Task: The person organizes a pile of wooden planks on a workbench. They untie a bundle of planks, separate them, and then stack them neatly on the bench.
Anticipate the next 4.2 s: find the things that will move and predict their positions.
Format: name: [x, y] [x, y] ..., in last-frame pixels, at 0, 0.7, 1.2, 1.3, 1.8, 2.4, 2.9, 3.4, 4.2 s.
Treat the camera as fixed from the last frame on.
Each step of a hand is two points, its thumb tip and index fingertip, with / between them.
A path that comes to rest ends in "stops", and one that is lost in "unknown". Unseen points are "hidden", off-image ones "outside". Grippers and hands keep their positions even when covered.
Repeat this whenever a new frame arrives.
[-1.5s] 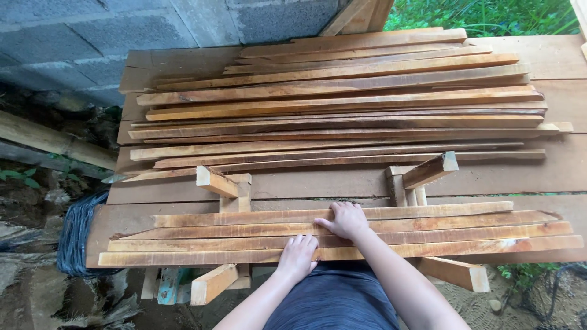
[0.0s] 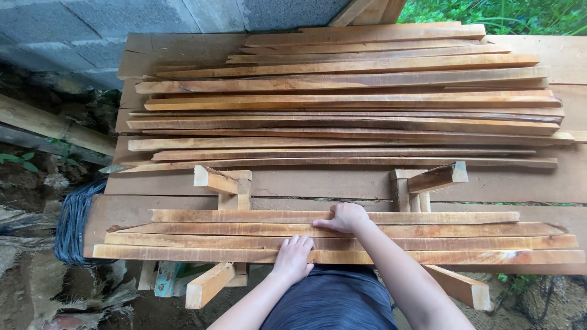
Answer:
long thin plank with pointed tip: [339, 162] [339, 162] [339, 162] [339, 162] [339, 162] [339, 162] [327, 156] [328, 156] [334, 116]
left hand: [311, 265]/[310, 250] [316, 264]/[314, 250] [327, 264]/[324, 250] [326, 264]/[324, 250] [318, 263]/[316, 248] [290, 172]/[285, 151] [279, 166]/[279, 149] [286, 174]/[282, 157] [269, 120]/[272, 97]
right hand: [313, 225]/[338, 222] [313, 224]/[337, 218] [313, 224]/[336, 216] [314, 224]/[337, 215] [311, 224]/[334, 216] [347, 173]/[355, 150] [359, 164]/[358, 144] [352, 168]/[356, 153] [376, 138]/[382, 114]

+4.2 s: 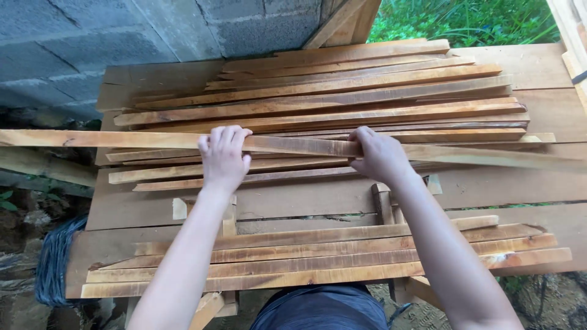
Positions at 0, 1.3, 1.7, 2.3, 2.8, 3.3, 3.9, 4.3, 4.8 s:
long thin plank with pointed tip: [307, 147] [317, 263] [321, 270] [318, 268] [316, 263] [314, 227] [316, 216] stops
left hand: [246, 152]/[246, 130] [285, 274]/[279, 254] [290, 284]/[283, 261] [291, 282]/[284, 258] [290, 275]/[284, 256] [284, 235]/[280, 222] [277, 170]/[265, 151] [277, 158]/[264, 141] [280, 133]/[269, 117]
right hand: [350, 163]/[354, 140] [351, 264]/[356, 251] [349, 274]/[360, 258] [341, 272]/[347, 253] [337, 272]/[345, 252] [331, 233]/[338, 218] [326, 164]/[336, 142] [328, 158]/[340, 133] [324, 125]/[340, 107]

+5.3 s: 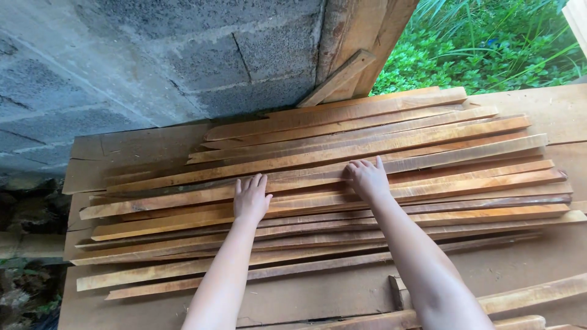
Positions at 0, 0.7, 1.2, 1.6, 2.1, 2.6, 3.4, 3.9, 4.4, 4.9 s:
thick plank with dark knot: [314, 177] [334, 288] outside outside outside outside outside outside outside outside
left hand: [271, 196]/[263, 174] [257, 309]/[259, 279] outside outside outside outside outside outside outside outside
right hand: [350, 181]/[351, 164] [403, 297]/[430, 269] outside outside outside outside outside outside outside outside

